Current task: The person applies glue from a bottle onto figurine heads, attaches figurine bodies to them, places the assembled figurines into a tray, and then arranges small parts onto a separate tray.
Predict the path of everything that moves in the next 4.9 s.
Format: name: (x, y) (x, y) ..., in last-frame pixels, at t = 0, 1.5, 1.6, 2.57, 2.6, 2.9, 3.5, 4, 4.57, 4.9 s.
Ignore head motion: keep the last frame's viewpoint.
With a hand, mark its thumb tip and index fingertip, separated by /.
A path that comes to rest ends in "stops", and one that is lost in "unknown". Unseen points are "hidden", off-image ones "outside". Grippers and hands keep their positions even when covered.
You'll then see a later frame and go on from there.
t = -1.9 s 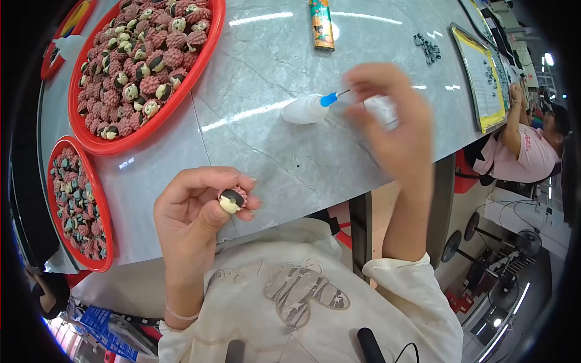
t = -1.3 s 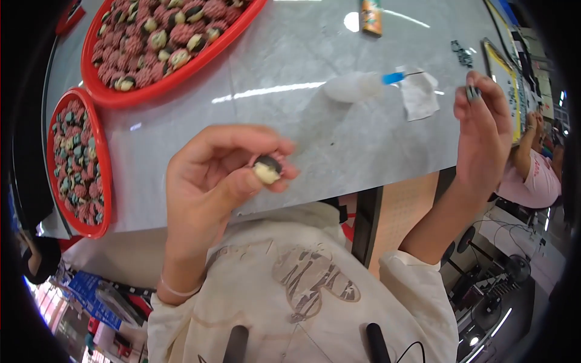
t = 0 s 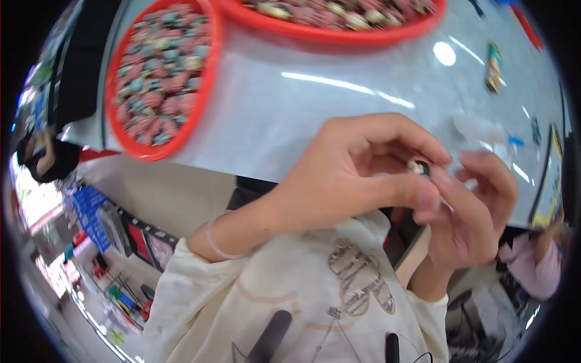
white glue bottle with blue needle tip: (479, 130) (479, 130) (479, 130) (505, 193) (505, 197) (497, 222) (505, 155) (494, 136) stops
pink-capped figurine head: hidden hidden hidden (421, 164) (421, 162) (418, 160) (415, 159) (405, 160) (409, 168) (427, 173)
left hand: (429, 187)/(437, 153) outside (292, 15)/outside (422, 167)/(423, 134) (422, 167)/(423, 134) (422, 164)/(420, 132) (421, 158)/(411, 134) (406, 162)/(398, 138) (409, 172)/(403, 146) (435, 175)/(424, 141)
right hand: (419, 209)/(442, 181) (489, 170)/(494, 159) (494, 152)/(503, 136) (519, 226)/(520, 164) (516, 228)/(521, 166) (488, 258)/(520, 212) (504, 170)/(520, 152) (484, 143)/(500, 120) (536, 145)/(538, 142) (513, 236)/(516, 217)

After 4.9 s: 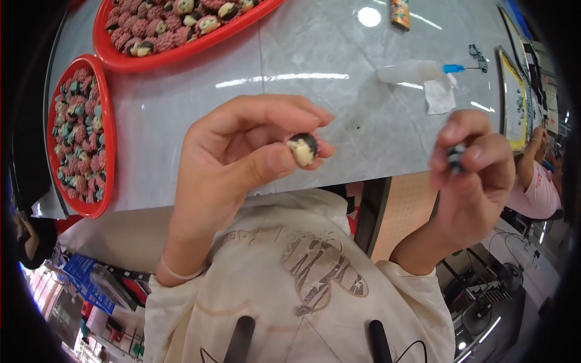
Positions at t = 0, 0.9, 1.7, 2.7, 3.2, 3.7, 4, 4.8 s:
white glue bottle with blue needle tip: (411, 73) (411, 73) (411, 73) (411, 73) (399, 84) (459, 137) (440, 135) (477, 105)
blue-grey figurine body: (456, 159) (325, 156) hidden hidden hidden hidden hidden hidden
pink-capped figurine head: hidden hidden hidden hidden (262, 141) (296, 135) (299, 135) (318, 133)
left hand: (298, 150)/(299, 113) (297, 168)/(295, 132) (85, 131)/(78, 116) (165, 10)/outside (285, 179)/(291, 144) (290, 148)/(303, 99) (297, 149)/(306, 99) (328, 146)/(320, 102)
right hand: (468, 183)/(465, 158) (314, 176)/(345, 151) (394, 148)/(389, 120) (434, 143)/(429, 134) (401, 88)/(404, 58) (486, 176)/(463, 102) (472, 158)/(447, 88) (487, 128)/(485, 94)

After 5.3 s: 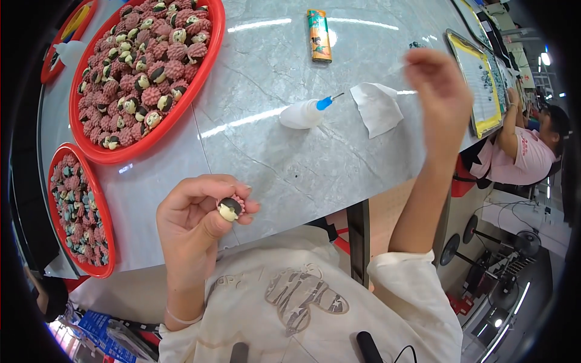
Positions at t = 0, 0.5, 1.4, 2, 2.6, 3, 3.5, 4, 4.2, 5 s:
white glue bottle with blue needle tip: (301, 114) (301, 114) (301, 114) (301, 114) (301, 114) (301, 114) (301, 114) (301, 114) (301, 114) (333, 143)
pink-capped figurine head: (231, 208) (233, 209) (236, 213) (236, 214) (242, 218) (229, 220) (72, 215) hidden hidden hidden
blue-grey figurine body: hidden (418, 63) (350, 178) (262, 212) (258, 217) (240, 219) hidden hidden hidden hidden
left hand: (225, 219)/(226, 184) (227, 221)/(231, 187) (227, 225)/(237, 180) (228, 228)/(235, 180) (244, 237)/(237, 202) (239, 234)/(234, 201) (74, 223)/(69, 217) (64, 209)/(60, 199) (98, 97)/(86, 87) (220, 215)/(224, 183)
right hand: (411, 71)/(413, 54) (428, 64)/(419, 54) (370, 187)/(356, 162) (270, 231)/(274, 203) (256, 239)/(267, 216) (249, 245)/(262, 222) (264, 219)/(272, 176) (295, 188)/(293, 174) (307, 183)/(303, 175) (344, 148)/(331, 112)

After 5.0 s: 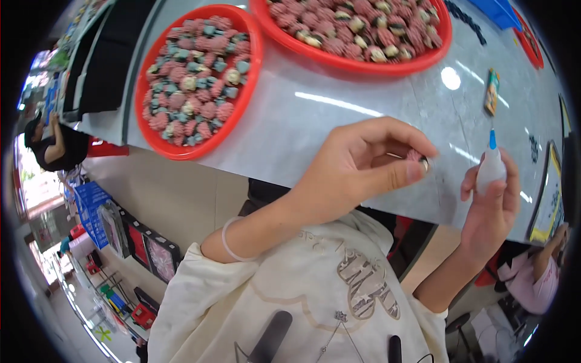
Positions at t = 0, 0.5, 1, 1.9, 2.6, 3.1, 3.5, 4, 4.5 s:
white glue bottle with blue needle tip: (491, 172) (500, 189) (497, 214) (469, 144) stops
pink-capped figurine head: (418, 161) (423, 167) (423, 165) (406, 166) (408, 167) (411, 168) (418, 172) (419, 176) (419, 180)
blue-grey figurine body: hidden hidden hidden hidden hidden (537, 153) (525, 210) (438, 191) (429, 188)
left hand: (420, 172)/(426, 149) (421, 167)/(426, 145) (424, 163)/(427, 145) (407, 162)/(400, 150) (410, 163)/(404, 149) (412, 166)/(406, 151) (418, 171)/(417, 155) (425, 175)/(419, 150) (423, 187)/(415, 159)
right hand: (501, 179)/(490, 151) (513, 204)/(503, 160) (494, 227)/(511, 189) (456, 151)/(472, 133) (532, 141)/(534, 130) (539, 161)/(542, 148) (530, 220)/(531, 192) (439, 203)/(458, 181) (427, 192)/(438, 184)

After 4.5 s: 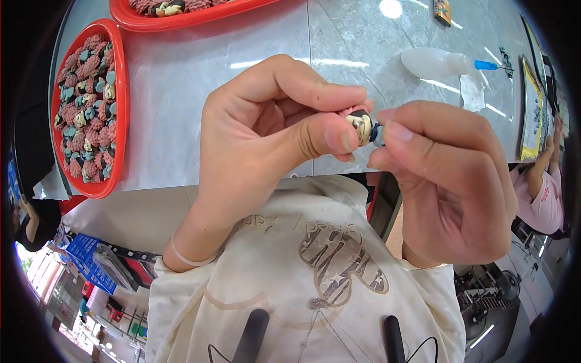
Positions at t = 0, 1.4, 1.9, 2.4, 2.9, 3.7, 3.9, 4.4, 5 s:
white glue bottle with blue needle tip: (436, 64) (436, 64) (436, 64) (436, 64) (470, 68) (510, 135) (508, 135) (510, 138) (506, 162)
pink-capped figurine head: hidden hidden hidden hidden (208, 69) (379, 115) (387, 119) (375, 109) (374, 114)
left hand: (363, 138)/(347, 96) (98, 93)/(87, 80) unknown
right hand: (379, 140)/(392, 126) (400, 140)/(404, 133) (414, 150)/(424, 152) (459, 111)/(468, 105) (427, 81)/(435, 51) (531, 158)/(500, 99) (536, 158)/(503, 99) (538, 170)/(508, 105) (521, 202)/(522, 119)

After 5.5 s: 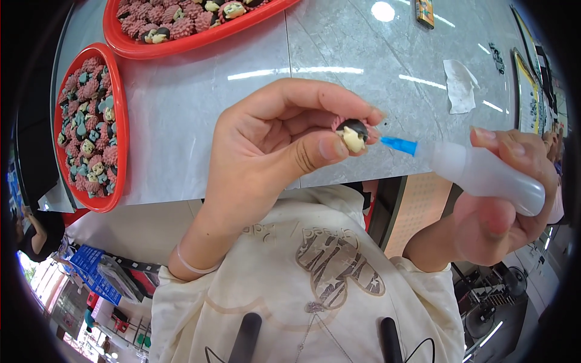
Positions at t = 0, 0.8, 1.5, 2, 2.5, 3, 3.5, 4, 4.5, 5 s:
white glue bottle with blue needle tip: (488, 175) (412, 67) stops
pink-capped figurine head: (351, 134) (344, 140) (354, 140) (357, 143) (358, 139) (367, 146) (369, 162) (354, 147) hidden hidden
blue-grey figurine body: hidden hidden hidden hidden (503, 132) (436, 153) (389, 167) (369, 150) (78, 138) hidden
small pile of blue-grey figurine bodies: (497, 59) (497, 59) (491, 74) (492, 94) stops
left hand: (355, 149)/(347, 102) (340, 145)/(339, 117) (351, 147)/(348, 118) (360, 150)/(351, 116) (357, 144)/(357, 110) (369, 155)/(357, 104) (365, 170)/(357, 127) (364, 170)/(366, 122) (76, 147)/(72, 133) (92, 113)/(83, 103)
right hand: (489, 226)/(506, 142) (448, 76)/(456, 60) (490, 83)/(488, 61) (493, 88)/(493, 74) (516, 144)/(508, 115) (449, 173)/(451, 137) (387, 177)/(413, 163) (366, 173)/(387, 156) (441, 163)/(441, 125) (419, 144)/(419, 132)

